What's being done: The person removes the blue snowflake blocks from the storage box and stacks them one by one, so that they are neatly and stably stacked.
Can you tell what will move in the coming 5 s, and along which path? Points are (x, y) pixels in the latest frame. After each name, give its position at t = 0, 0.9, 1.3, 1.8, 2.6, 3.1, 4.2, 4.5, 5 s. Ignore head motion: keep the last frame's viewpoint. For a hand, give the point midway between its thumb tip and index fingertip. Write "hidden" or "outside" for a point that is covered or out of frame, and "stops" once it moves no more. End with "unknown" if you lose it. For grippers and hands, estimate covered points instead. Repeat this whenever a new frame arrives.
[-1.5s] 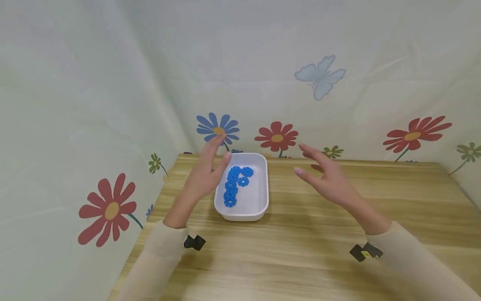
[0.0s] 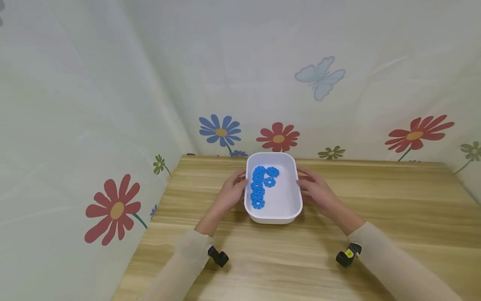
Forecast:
white plastic storage box: (273, 188) (287, 193) stops
blue snowflake block: (258, 197) (271, 201) stops
blue snowflake block: (259, 204) (271, 208) stops
left hand: (242, 173) (257, 176) stops
right hand: (290, 173) (304, 171) (271, 191) (266, 203) (267, 201) (264, 196) (263, 200) stops

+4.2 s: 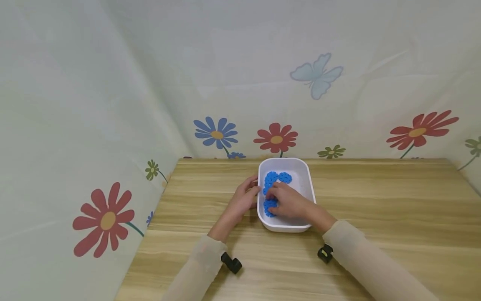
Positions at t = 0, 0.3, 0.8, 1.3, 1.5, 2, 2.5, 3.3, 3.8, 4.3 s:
blue snowflake block: (271, 204) (271, 204) (271, 203) (270, 204) (270, 200) (289, 184) (316, 171) (331, 181) stops
right hand: (262, 203) (262, 204) (262, 205) (259, 205) (259, 201) (280, 185) (307, 171) (321, 181) stops

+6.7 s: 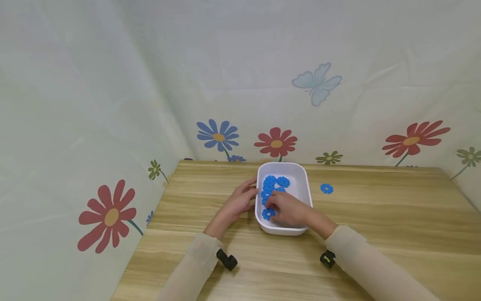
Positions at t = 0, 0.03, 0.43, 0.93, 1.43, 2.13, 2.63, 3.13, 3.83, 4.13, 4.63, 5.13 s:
blue snowflake block: (268, 214) (269, 214) (269, 215) (270, 214) (270, 214) (270, 213) (283, 193) (316, 173) (328, 182) (329, 184) stops
right hand: (262, 212) (262, 212) (262, 213) (263, 212) (261, 214) (261, 212) (276, 194) (307, 173) (319, 181) (320, 183) stops

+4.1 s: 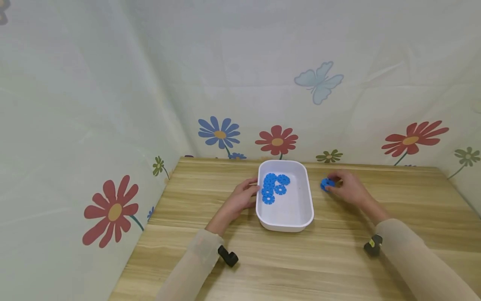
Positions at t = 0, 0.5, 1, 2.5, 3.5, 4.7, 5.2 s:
right hand: (320, 181) (319, 184) (318, 184) (319, 183) (326, 174) (263, 186) (262, 191)

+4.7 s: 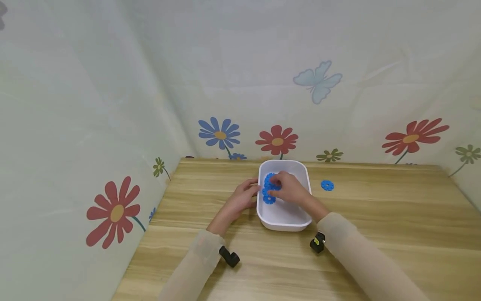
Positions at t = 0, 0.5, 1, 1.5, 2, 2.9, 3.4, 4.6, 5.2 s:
blue snowflake block: (268, 192) (269, 192) (268, 193) (270, 194) (270, 194) (269, 196) (270, 195) (272, 194) (292, 178)
right hand: (264, 186) (263, 191) (263, 192) (263, 193) (263, 194) (262, 195) (263, 196) (261, 195) (282, 179)

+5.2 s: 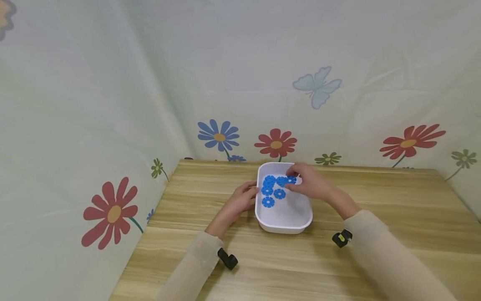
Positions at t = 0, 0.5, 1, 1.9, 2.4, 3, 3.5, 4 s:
blue snowflake block: (290, 180) (317, 174) (327, 180) (327, 186) stops
right hand: (280, 181) (307, 172) (317, 177) (317, 184) stops

